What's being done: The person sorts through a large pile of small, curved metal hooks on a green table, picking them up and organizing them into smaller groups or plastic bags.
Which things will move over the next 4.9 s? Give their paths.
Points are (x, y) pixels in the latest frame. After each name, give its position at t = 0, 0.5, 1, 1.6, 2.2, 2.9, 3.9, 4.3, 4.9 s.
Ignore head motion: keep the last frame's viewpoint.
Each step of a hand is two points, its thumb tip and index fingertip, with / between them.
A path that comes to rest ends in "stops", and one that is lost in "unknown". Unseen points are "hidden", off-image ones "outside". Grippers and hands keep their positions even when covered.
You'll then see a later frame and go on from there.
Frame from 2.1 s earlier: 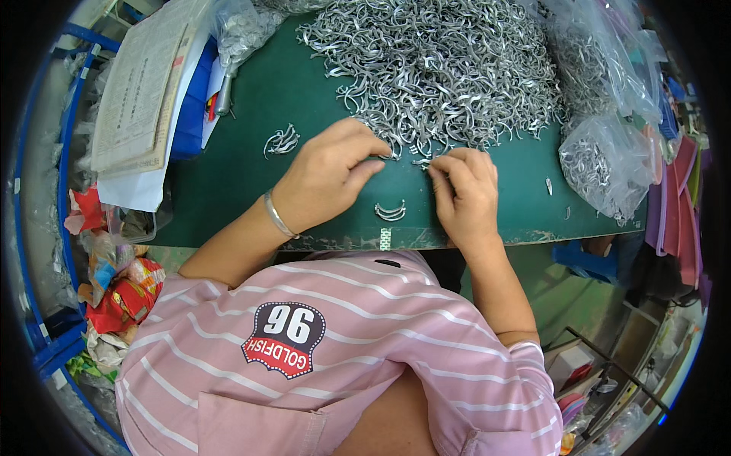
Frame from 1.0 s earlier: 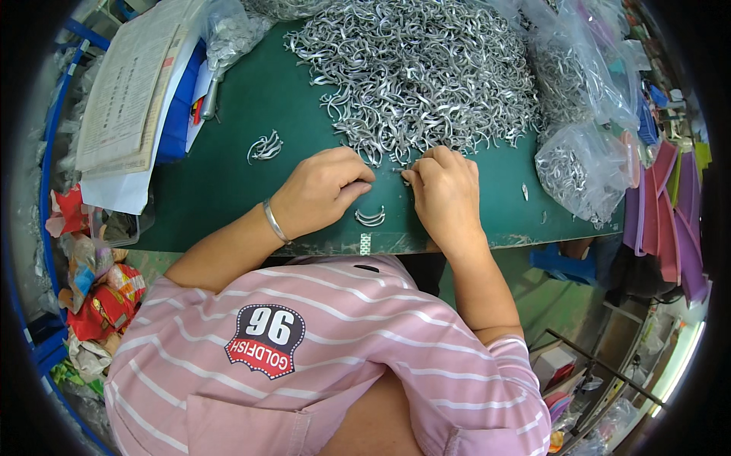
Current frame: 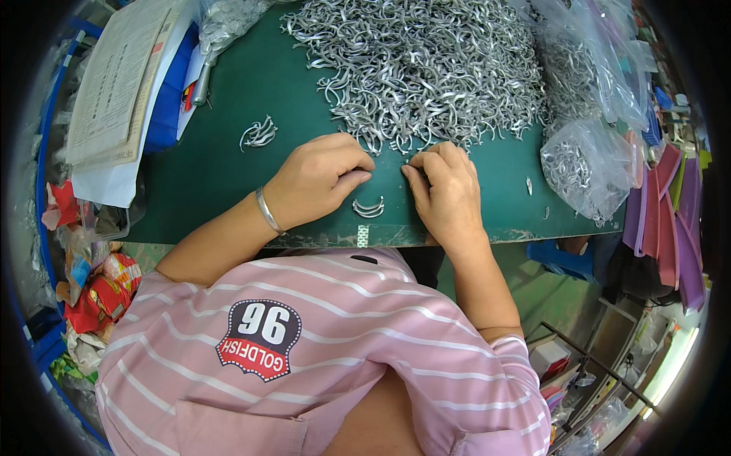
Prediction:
curved metal hook: (408, 165) (415, 157) (393, 187) (269, 119) hidden hidden hidden hidden hidden
curved metal hook: hidden hidden hidden (408, 163) (385, 190) hidden (233, 137) stops
curved metal hook: hidden hidden hidden hidden (436, 177) (418, 173) (381, 196) (381, 201) hidden
curved metal hook: hidden hidden hidden hidden hidden (433, 156) (433, 156) (414, 176) (586, 164)
left hand: (361, 176)/(366, 169) (369, 177)/(378, 164) (373, 182)/(378, 171) (267, 131)/(267, 119) (377, 205)/(384, 186) (299, 138)/(300, 123) (363, 208)/(365, 198) (370, 207)/(369, 198) (371, 195)/(369, 190)
right hand: (409, 169)/(416, 162) (427, 158)/(428, 142) (407, 188)/(407, 178) (421, 165)/(420, 158) (440, 177)/(448, 168) (418, 181)/(428, 177) (441, 180)/(443, 172) (424, 177)/(430, 172) (575, 169)/(579, 169)

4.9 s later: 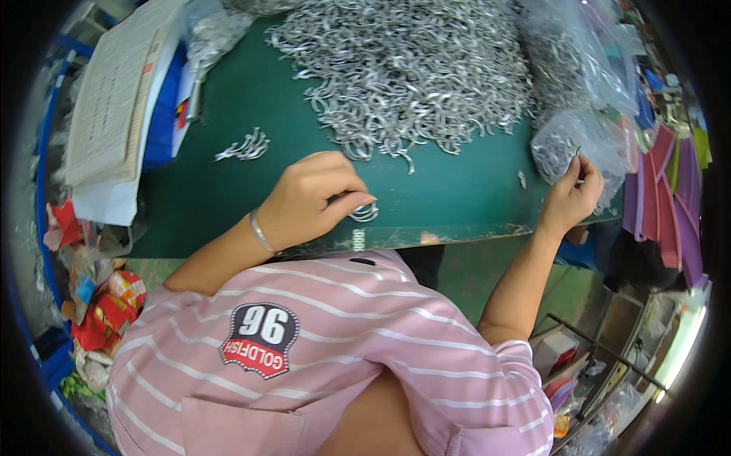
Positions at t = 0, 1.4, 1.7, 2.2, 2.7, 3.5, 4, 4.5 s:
curved metal hook: hidden (366, 141) (366, 149) (355, 155) hidden hidden hidden hidden
curved metal hook: hidden hidden hidden hidden hidden (362, 136) (367, 198) hidden
curved metal hook: hidden hidden hidden hidden hidden hidden (341, 122) (355, 137)
left hand: (362, 199)/(359, 195) (240, 146)/(237, 140) (308, 149)/(307, 132) (337, 158)/(339, 148) (289, 128)/(286, 122) (347, 141)/(351, 125) (336, 132)/(340, 117) (347, 149)/(351, 128)
right hand: (566, 158)/(570, 157) (373, 146)/(379, 140) (369, 151)/(376, 144) (372, 150)/(384, 135) (383, 141)/(388, 136) (371, 145)/(376, 137) (380, 212)/(386, 202) (378, 142)/(370, 134)

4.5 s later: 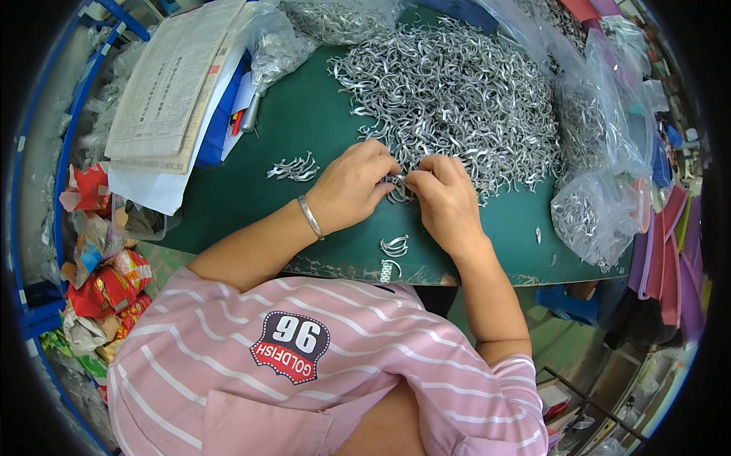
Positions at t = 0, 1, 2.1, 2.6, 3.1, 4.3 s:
curved metal hook: (399, 178) (289, 171) hidden hidden hidden hidden
curved metal hook: hidden hidden hidden (370, 136) (396, 167) hidden
left hand: (389, 187)/(396, 169) (284, 170)/(284, 163) (338, 166)/(338, 157) (359, 139)/(351, 132) (380, 160)/(383, 155) (374, 164)/(380, 159)
right hand: (418, 186)/(413, 178) (403, 243)/(396, 226) (400, 189)/(401, 183) (413, 171)/(415, 170) (405, 175)/(407, 169) (395, 177)/(395, 165)

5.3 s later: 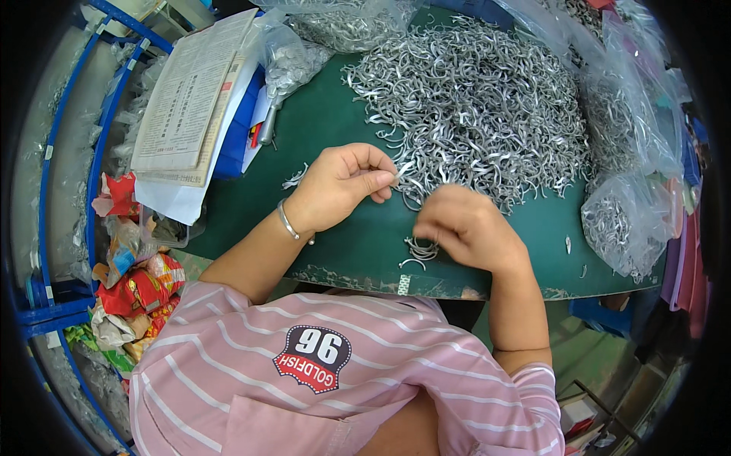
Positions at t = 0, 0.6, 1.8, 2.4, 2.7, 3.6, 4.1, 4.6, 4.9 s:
curved metal hook: hidden hidden (387, 170) (412, 194) (425, 190) hidden hidden hidden hidden
curved metal hook: hidden hidden hidden hidden hidden (422, 209) (449, 190) (609, 214) hidden
left hand: (389, 178)/(394, 175) (378, 169)/(382, 159) (375, 173)/(373, 166) (399, 198)/(401, 170) (386, 175)/(387, 156) (400, 206)/(402, 190) (396, 200)/(396, 190) stops
right hand: (422, 226)/(428, 217) (427, 262)/(425, 254) (424, 244)/(426, 236) (423, 199)/(427, 186) (440, 196)/(445, 184) (433, 213)/(435, 205) (464, 193)/(467, 193) (619, 216)/(615, 214) (631, 228)/(636, 221)

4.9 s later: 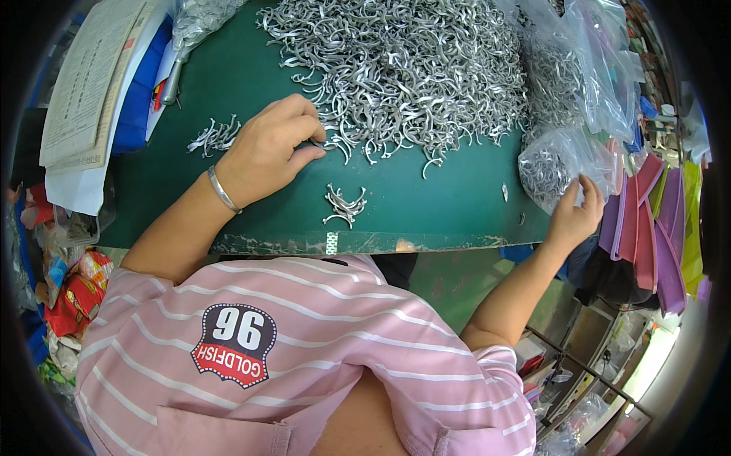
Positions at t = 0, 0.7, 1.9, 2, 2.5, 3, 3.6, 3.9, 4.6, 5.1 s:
curved metal hook: (427, 166) (416, 159) (349, 206) (349, 205) hidden hidden hidden hidden hidden hidden
curved metal hook: hidden hidden (398, 151) (400, 153) (382, 195) (221, 141) hidden hidden hidden hidden
curved metal hook: hidden hidden hidden hidden hidden (352, 162) (341, 151) (387, 151) hidden hidden
left hand: (314, 152)/(314, 138) (348, 172)/(360, 153) (335, 212)/(338, 200) (334, 202)/(337, 188) (360, 196)/(365, 189) (215, 148)/(214, 143) (239, 162)/(241, 155) (285, 161)/(291, 151) (324, 166)/(328, 153) (326, 153)/(332, 142)
right hand: (572, 182)/(578, 175) (426, 161)/(431, 153) (410, 150)/(414, 143) (409, 157)/(414, 150) (383, 201)/(407, 182) (360, 171)/(366, 165) (355, 156)/(358, 143) (400, 153)/(400, 145) (353, 162)/(360, 145) (357, 159)/(354, 150)

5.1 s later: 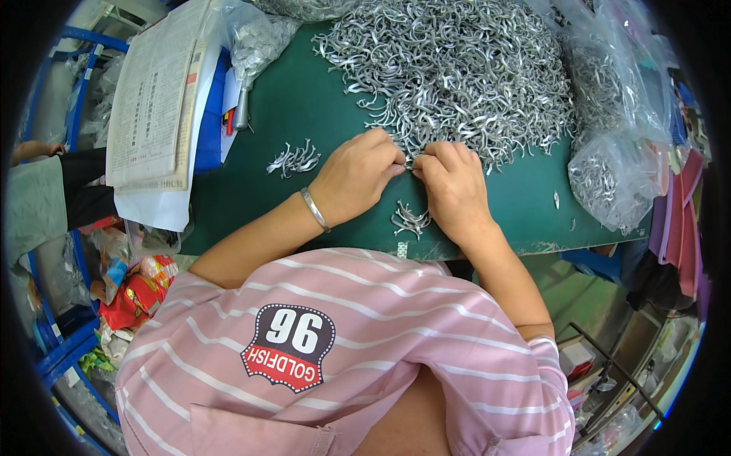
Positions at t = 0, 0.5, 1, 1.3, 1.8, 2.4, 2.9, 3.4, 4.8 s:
curved metal hook: (409, 166) (425, 195) (403, 219) hidden hidden hidden hidden hidden hidden
curved metal hook: hidden hidden (418, 168) (416, 167) (389, 184) (301, 155) hidden hidden hidden
curved metal hook: hidden hidden hidden hidden hidden (415, 165) (406, 185) (308, 155) hidden
curved metal hook: hidden hidden hidden hidden hidden hidden hidden (407, 158) (394, 216)
left hand: (394, 170)/(398, 160) (412, 196)/(417, 187) (393, 232)/(394, 220) (391, 196)/(390, 186) (371, 189)/(373, 180) (297, 159)/(296, 150) (395, 188)/(407, 168) (300, 158)/(299, 150) (390, 225)/(390, 212)
right hand: (422, 174)/(419, 166) (430, 198)/(429, 198) (423, 173)/(431, 171) (427, 170)/(433, 168) (431, 179)/(436, 172) (427, 172)/(425, 166) (416, 192)/(421, 186) (419, 166)/(419, 161) (418, 174)/(416, 167)

